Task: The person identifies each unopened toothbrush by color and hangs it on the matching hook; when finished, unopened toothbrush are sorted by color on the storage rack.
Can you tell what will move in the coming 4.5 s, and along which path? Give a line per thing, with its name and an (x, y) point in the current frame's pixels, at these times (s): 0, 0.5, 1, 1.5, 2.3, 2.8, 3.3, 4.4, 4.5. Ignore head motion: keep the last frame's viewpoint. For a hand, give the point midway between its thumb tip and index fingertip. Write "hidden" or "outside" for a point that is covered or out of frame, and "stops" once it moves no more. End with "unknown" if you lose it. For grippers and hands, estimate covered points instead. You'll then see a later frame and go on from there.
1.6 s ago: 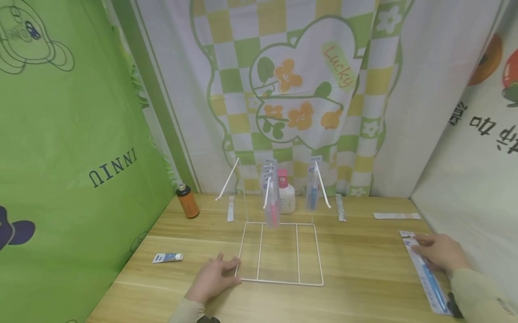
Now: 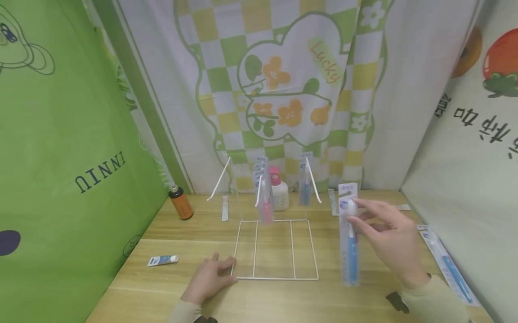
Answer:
packaged blue toothbrush: (350, 236) (326, 235) (315, 221) (309, 198) (305, 192) stops
right hand: (356, 212) (330, 221) (319, 205) (313, 184) (311, 177) (312, 175) (335, 186) (435, 234) (434, 236)

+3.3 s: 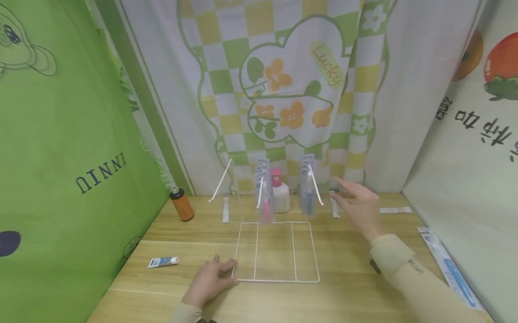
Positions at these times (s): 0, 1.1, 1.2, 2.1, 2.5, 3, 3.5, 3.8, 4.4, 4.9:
packaged blue toothbrush: (448, 267) (446, 269) (445, 268) (441, 270) (439, 270) (440, 266) (437, 263) (420, 246) (357, 231) (330, 239)
right hand: (337, 188) (436, 237) (435, 238) (427, 237) (424, 235) (427, 234) (427, 230) (414, 213) (361, 210) (331, 220)

